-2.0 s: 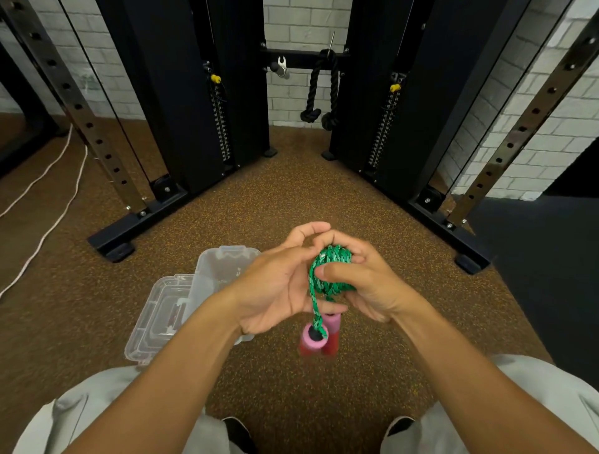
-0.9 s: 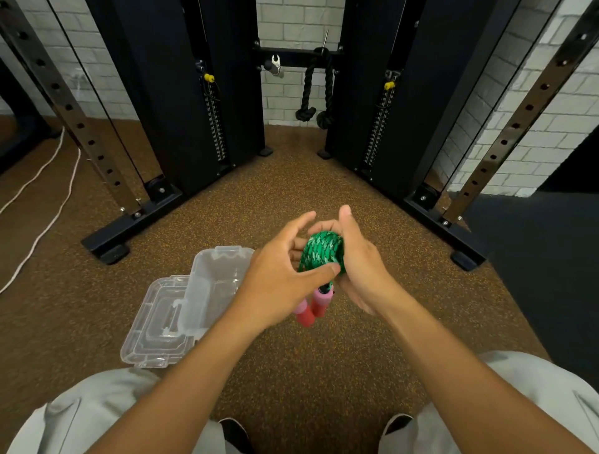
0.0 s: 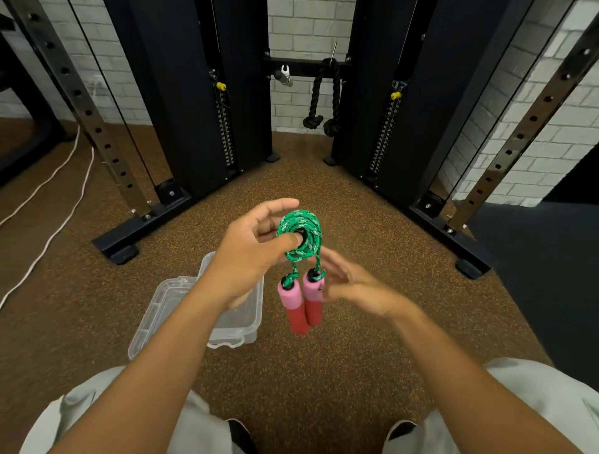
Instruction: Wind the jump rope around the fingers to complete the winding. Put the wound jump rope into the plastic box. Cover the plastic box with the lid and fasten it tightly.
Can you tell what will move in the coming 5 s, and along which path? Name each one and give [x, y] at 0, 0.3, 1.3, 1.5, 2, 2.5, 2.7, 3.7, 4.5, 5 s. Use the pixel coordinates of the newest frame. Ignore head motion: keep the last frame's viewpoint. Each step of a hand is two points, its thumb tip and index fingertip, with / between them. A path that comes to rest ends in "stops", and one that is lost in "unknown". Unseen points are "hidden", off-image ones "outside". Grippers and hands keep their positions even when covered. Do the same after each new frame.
green jump rope with red and pink handles: [300, 271] [295, 275] [227, 264] [227, 278] [228, 301] [228, 303] [231, 305] [220, 299] stops
clear plastic lid with handle: [171, 315] [171, 315] [171, 315] [171, 315] [171, 315] [171, 315] [171, 315] [171, 315] [177, 299] [188, 294]
left hand: [294, 242]/[298, 209] [288, 240]/[289, 205] [225, 242]/[227, 229] [230, 260]/[232, 248] [228, 282]/[230, 279] [224, 288]/[223, 278] [217, 285]/[216, 274] [165, 317]/[158, 310] [168, 305]/[163, 298] [151, 301]/[143, 294]
right hand: [313, 297]/[304, 245] [286, 308]/[283, 294] [221, 276]/[225, 275] [218, 284]/[221, 284] [209, 300]/[218, 303] [226, 297]/[232, 302] [231, 307]/[238, 302] [204, 281]/[200, 273] [167, 274]/[177, 278] [202, 277]/[203, 270]

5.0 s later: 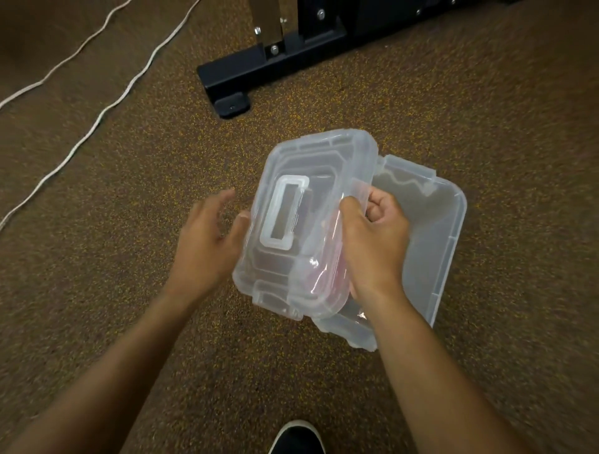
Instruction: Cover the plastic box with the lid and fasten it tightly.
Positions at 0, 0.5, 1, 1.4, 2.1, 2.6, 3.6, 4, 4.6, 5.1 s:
clear plastic lid with handle: [307, 223] [363, 231] [380, 248] [378, 247] [367, 251] [367, 250] [385, 242] [384, 241] [385, 242] [386, 247]
left hand: [246, 211]/[237, 189] [291, 223]/[296, 204] [320, 236]/[317, 214] [324, 236]/[321, 217] [414, 185]/[400, 136] [412, 185]/[397, 150] [323, 347]/[326, 285] [311, 335]/[324, 288] [324, 331]/[324, 287] [313, 322]/[320, 283]
right hand: [345, 204]/[351, 191] [424, 222]/[421, 215] [447, 252]/[454, 239] [445, 248]/[448, 232] [424, 166]/[424, 185] [432, 173]/[444, 159] [372, 366]/[388, 324] [372, 343]/[388, 320] [373, 333]/[389, 313] [360, 359]/[389, 311]

